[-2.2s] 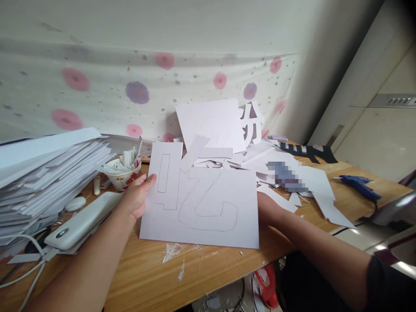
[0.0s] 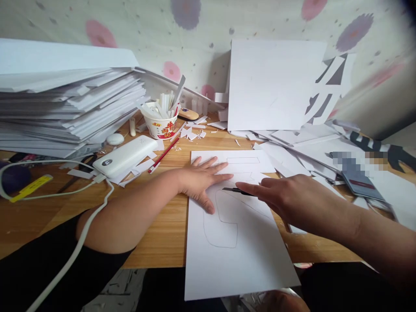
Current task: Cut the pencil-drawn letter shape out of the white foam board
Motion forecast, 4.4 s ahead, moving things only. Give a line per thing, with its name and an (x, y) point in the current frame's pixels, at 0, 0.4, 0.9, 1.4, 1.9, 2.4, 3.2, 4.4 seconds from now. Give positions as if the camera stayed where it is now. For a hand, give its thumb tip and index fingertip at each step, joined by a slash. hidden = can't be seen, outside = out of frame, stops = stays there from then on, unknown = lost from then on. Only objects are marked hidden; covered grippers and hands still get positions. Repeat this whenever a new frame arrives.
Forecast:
black utility knife: (248, 192) (240, 190) (238, 190) (241, 192) (247, 196) (253, 199) hidden (283, 213)
right hand: (271, 196)/(239, 186) (268, 194)/(232, 188) (263, 197)/(231, 191) (266, 198)/(234, 192) (278, 200)/(241, 196) (289, 206)/(243, 198) unknown

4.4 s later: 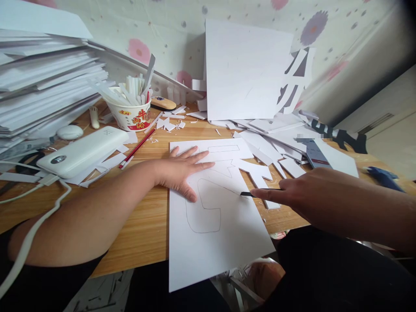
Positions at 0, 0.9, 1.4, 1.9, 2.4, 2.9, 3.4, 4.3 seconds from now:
black utility knife: (261, 193) (272, 200) (254, 193) (236, 186) (219, 179) (221, 179) (220, 179) (236, 185)
right hand: (301, 199)/(250, 196) (312, 205)/(259, 200) unknown

